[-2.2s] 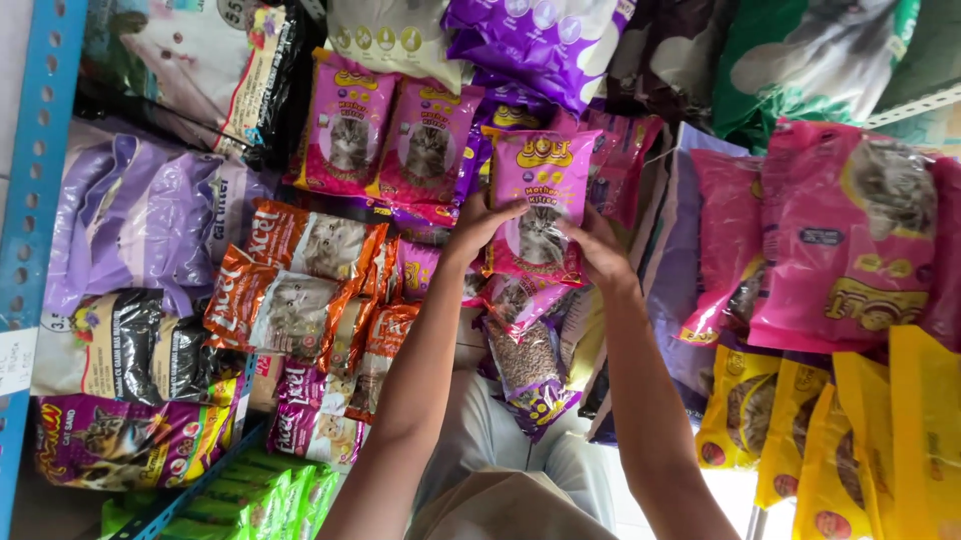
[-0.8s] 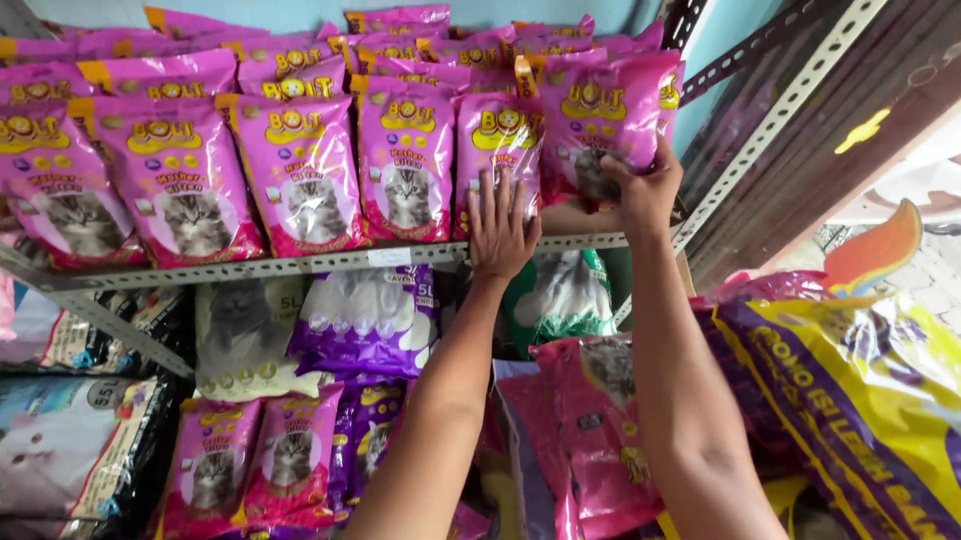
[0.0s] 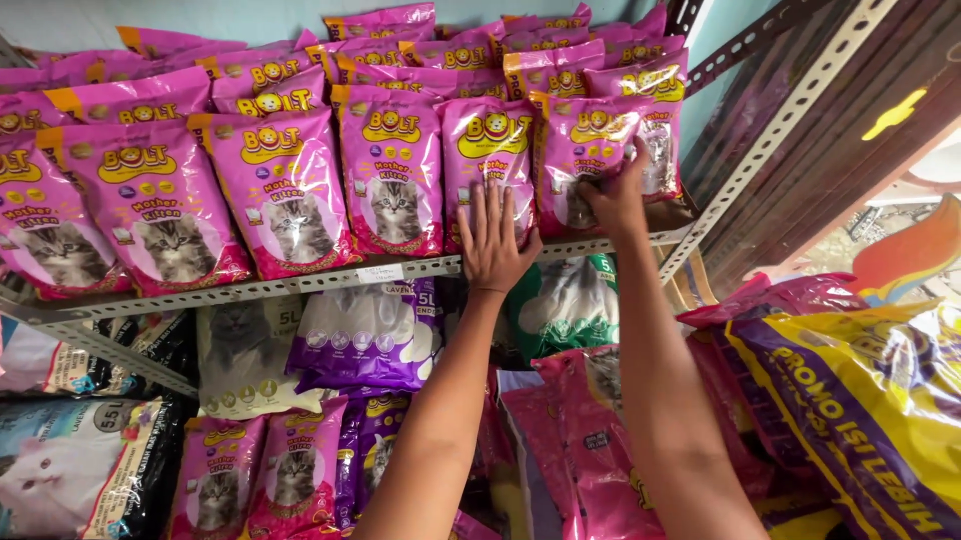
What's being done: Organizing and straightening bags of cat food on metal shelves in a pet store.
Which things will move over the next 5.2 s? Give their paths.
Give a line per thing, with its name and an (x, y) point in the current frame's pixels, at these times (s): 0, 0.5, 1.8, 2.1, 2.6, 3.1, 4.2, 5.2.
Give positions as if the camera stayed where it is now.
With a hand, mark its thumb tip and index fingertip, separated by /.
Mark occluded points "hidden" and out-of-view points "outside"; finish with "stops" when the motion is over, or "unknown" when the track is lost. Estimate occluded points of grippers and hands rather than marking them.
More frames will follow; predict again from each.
pink Bolt kitten food bag: (583, 165) (578, 161) (549, 149) stops
pink Bolt kitten food bag: outside outside outside outside outside (456, 532) outside (558, 210)
left hand: (534, 226)/(510, 186) (533, 229)/(514, 186) (509, 290)/(504, 261) (430, 421)/(426, 409) outside outside outside/(400, 525) (462, 219)/(495, 199)
right hand: (574, 197)/(632, 141) (571, 142)/(615, 111) (545, 255)/(543, 258) (460, 374)/(462, 375) outside outside outside (522, 229)/(622, 176)

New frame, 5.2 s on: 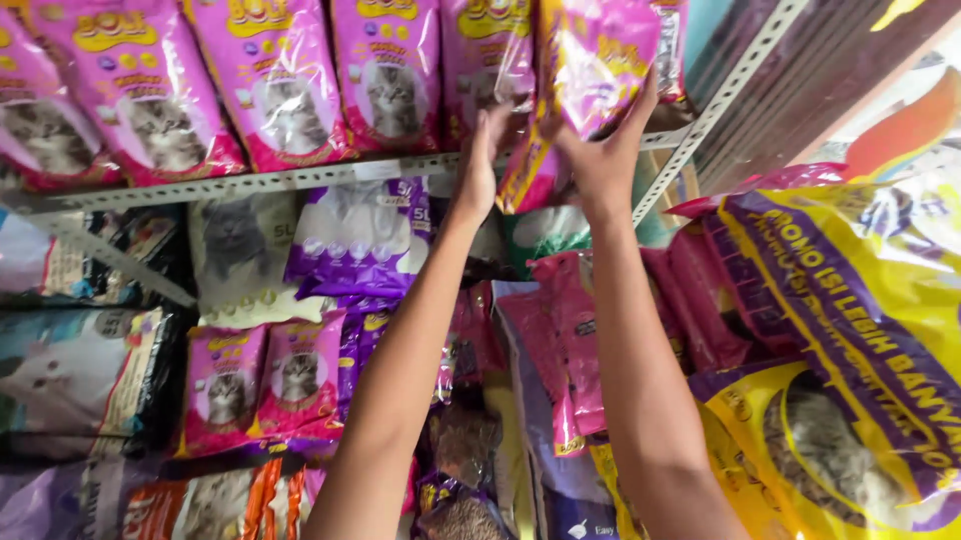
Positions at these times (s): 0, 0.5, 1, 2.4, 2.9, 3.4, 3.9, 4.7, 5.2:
pink Bolt kitten food bag: (586, 98) (667, 15) (654, 30) (669, 28) (669, 31) (670, 25) (649, 36) stops
left hand: (481, 116)/(513, 99) (566, 115)/(549, 61) (559, 115)/(549, 63) (562, 117)/(557, 64) (564, 117)/(560, 64) (561, 122)/(561, 65) (558, 141)/(553, 83) (386, 357)/(376, 344) (316, 403)/(301, 384)
right hand: (548, 119)/(652, 63) (638, 33)/outside outside (631, 29)/outside (630, 64)/(687, 32) (618, 71)/(687, 31) (595, 119)/(646, 73) (416, 333)/(415, 301) (332, 375)/(344, 358)

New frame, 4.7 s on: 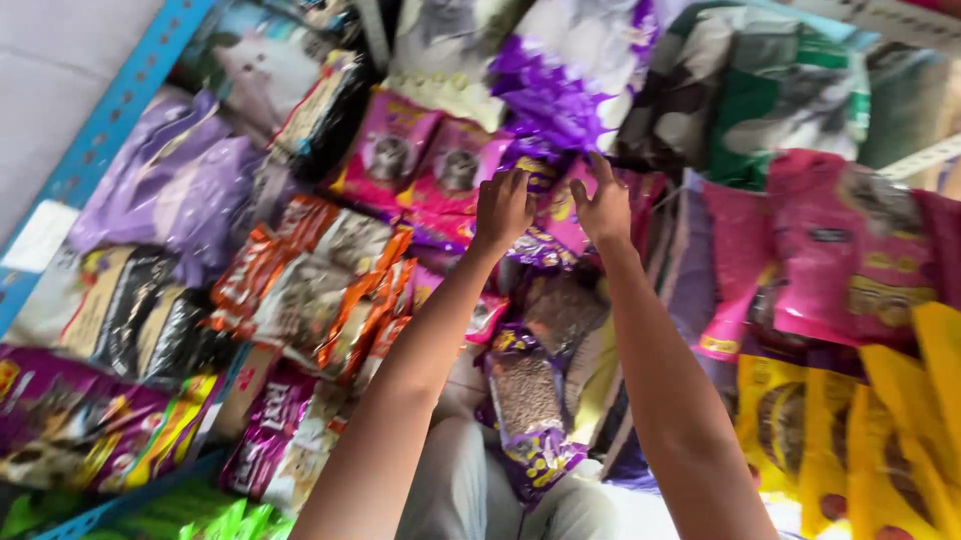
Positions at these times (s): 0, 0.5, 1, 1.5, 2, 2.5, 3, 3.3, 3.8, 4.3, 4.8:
pink Bolt kitten food bag: (455, 170) (455, 170) (461, 155) (455, 178) (467, 104) outside outside outside outside outside outside
left hand: (529, 196)/(527, 179) (450, 207)/(447, 183) (432, 184)/(426, 186) (454, 185)/(434, 182) (467, 98)/(454, 91) outside outside outside outside outside outside
right hand: (574, 183)/(589, 151) (473, 190)/(486, 182) (460, 176)/(482, 175) (472, 192)/(486, 197) (482, 114)/(506, 113) (551, 97)/outside outside outside outside outside outside

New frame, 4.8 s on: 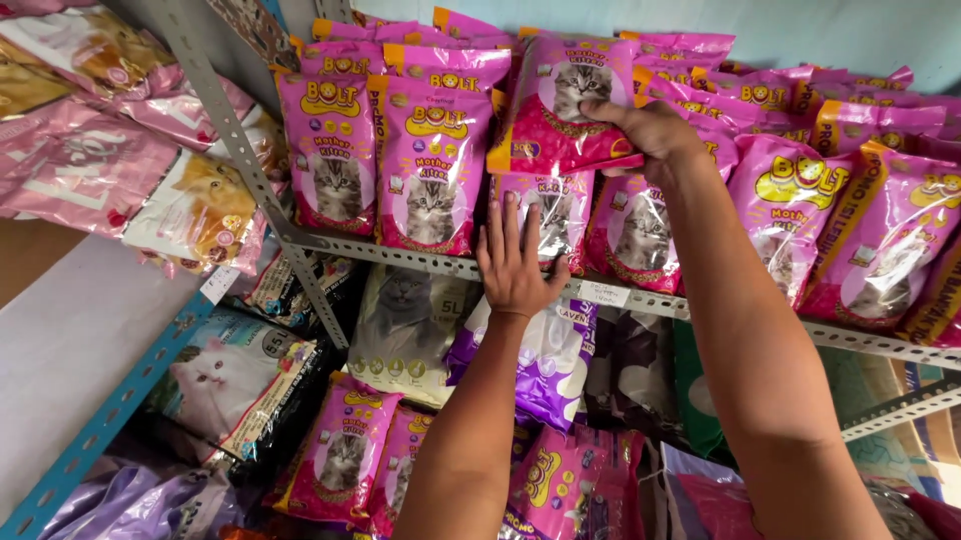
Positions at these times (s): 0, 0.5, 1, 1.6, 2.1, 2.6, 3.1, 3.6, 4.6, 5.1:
pink Bolt kitten food bag: (571, 102) (599, 24) (571, 12) outside outside outside outside outside hidden hidden
left hand: (564, 254)/(534, 204) (560, 251)/(529, 200) (557, 250)/(531, 200) (557, 249)/(528, 199) (564, 223)/(527, 194) (558, 214)/(530, 148) (564, 212)/(534, 146) (560, 212)/(533, 146) (506, 274)/(507, 259) (408, 507)/(390, 478)
right hand: (579, 109)/(593, 113) (628, 38)/(651, 9) (562, 52)/(599, 19) (575, 46)/outside (571, 58)/(622, 32) (613, 8)/outside (586, 26)/(614, 37) (557, 42)/(562, 9) (550, 280)/(543, 266) (441, 481)/(439, 478)

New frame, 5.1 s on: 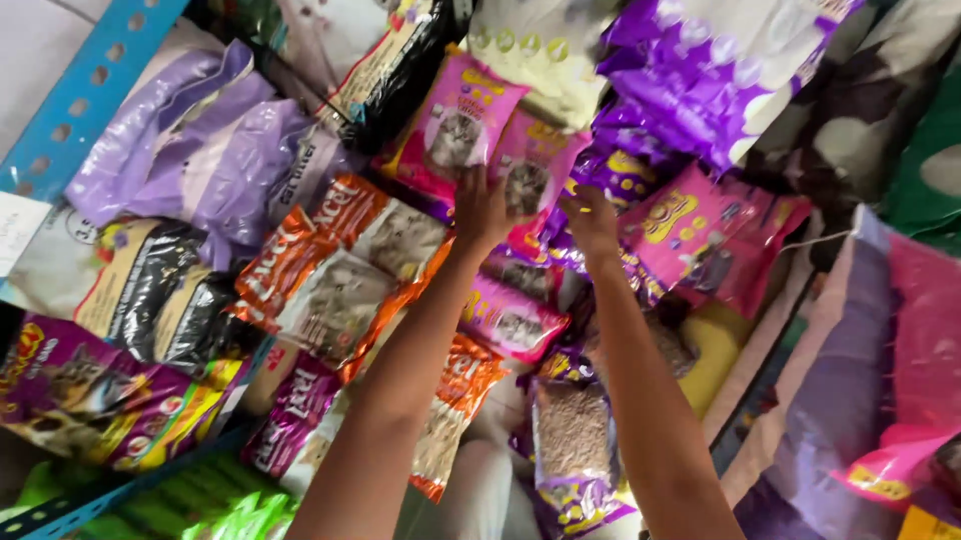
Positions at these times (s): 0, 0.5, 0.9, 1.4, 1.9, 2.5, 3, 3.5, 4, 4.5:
pink Bolt kitten food bag: (533, 177) (541, 193) (558, 257) (540, 353) (583, 483) (606, 442) (631, 354) (657, 312) (646, 307) (643, 292)
left hand: (515, 216)/(503, 184) (524, 229)/(519, 208) (549, 286)/(531, 277) (526, 378)/(507, 338) outside/(551, 465) outside/(571, 424) (612, 442)/(596, 345) (626, 384)/(591, 315) (647, 359)/(599, 286) (643, 344)/(614, 283)
right hand: (554, 201)/(553, 198) (527, 225)/(555, 211) (559, 301)/(583, 288) (513, 417)/(546, 385) outside/(591, 496) (592, 507)/(609, 464) (629, 403)/(635, 376) (646, 370)/(663, 322) (632, 363)/(655, 315) (631, 362)/(656, 306)

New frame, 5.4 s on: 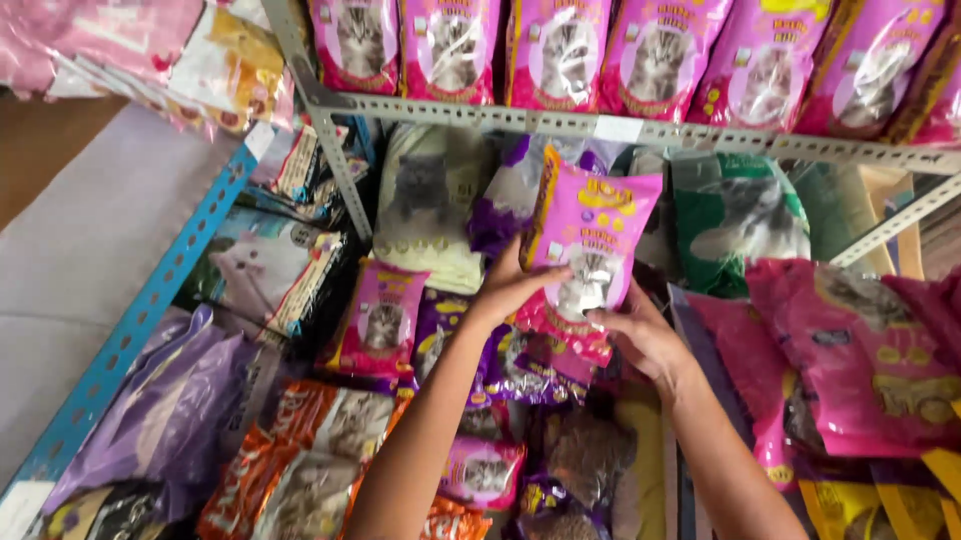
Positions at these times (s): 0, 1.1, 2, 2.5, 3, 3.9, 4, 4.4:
pink Bolt kitten food bag: (586, 252) outside outside outside outside outside stops
left hand: (591, 276)/(558, 233) (564, 75)/(548, 21) (562, 70)/(547, 21) (562, 72)/(548, 24) (562, 73)/(547, 21) (563, 71)/(549, 26) (566, 72)/(550, 22) (571, 76)/(554, 23)
right hand: (579, 316)/(594, 260) outside outside outside outside outside outside outside

